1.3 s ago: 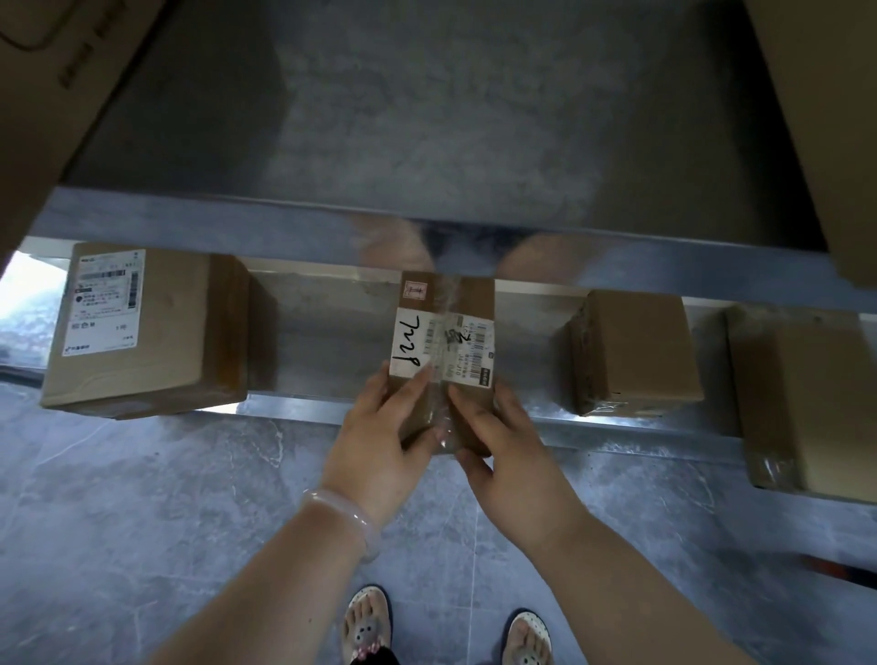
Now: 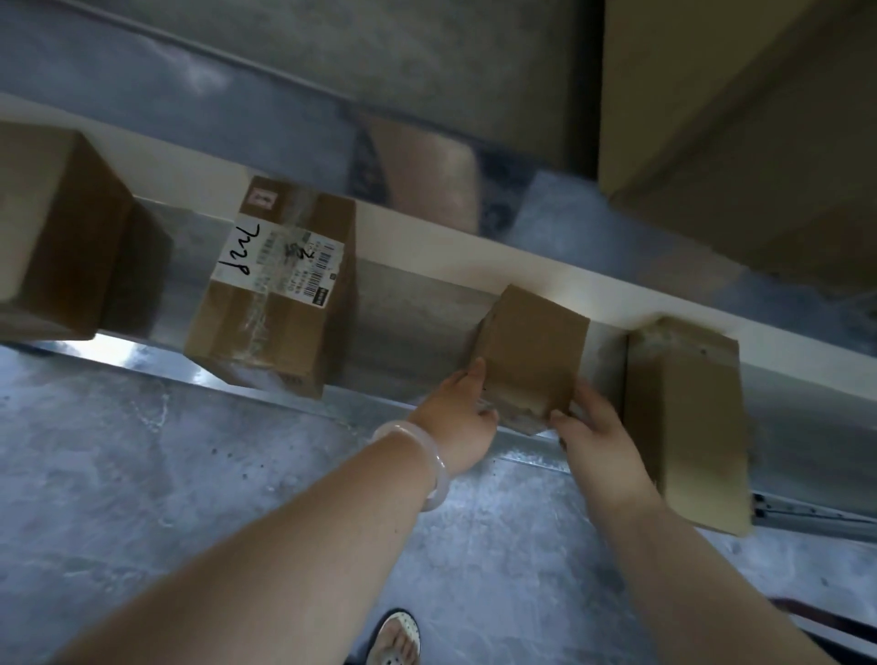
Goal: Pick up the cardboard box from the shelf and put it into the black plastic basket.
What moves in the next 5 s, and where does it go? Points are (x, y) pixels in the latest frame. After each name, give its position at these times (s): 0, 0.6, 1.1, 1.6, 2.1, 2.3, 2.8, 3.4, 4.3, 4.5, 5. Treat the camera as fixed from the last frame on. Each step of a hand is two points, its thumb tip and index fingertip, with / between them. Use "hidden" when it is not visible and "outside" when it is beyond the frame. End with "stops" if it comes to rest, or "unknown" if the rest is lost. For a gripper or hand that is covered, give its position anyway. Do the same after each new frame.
small cardboard box with green note: (529, 357) (467, 385) (474, 404) (523, 444) outside hidden hidden hidden hidden hidden hidden
left hand: (494, 402)/(480, 352) (483, 426)/(408, 367) (426, 414)/(429, 364) (478, 450)/(442, 370) outside/(704, 518) outside unknown
right hand: (556, 416)/(557, 376) (480, 480)/(487, 403) (486, 477)/(508, 409) (542, 512)/(570, 432) outside unknown

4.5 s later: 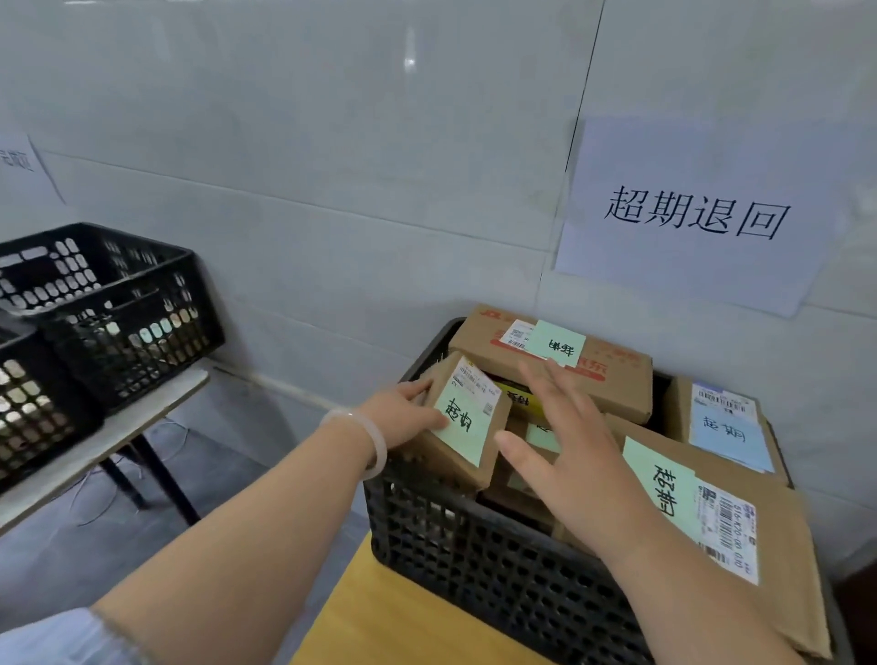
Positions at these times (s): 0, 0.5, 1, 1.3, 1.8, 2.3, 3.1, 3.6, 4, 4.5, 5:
small cardboard box with green note: (459, 420) (439, 429) (410, 463) hidden hidden hidden hidden hidden hidden hidden hidden
left hand: (444, 415)/(432, 374) (422, 435)/(418, 384) outside/(105, 585) outside unknown
right hand: (495, 432)/(522, 354) (463, 431)/(480, 356) outside/(137, 566) outside unknown

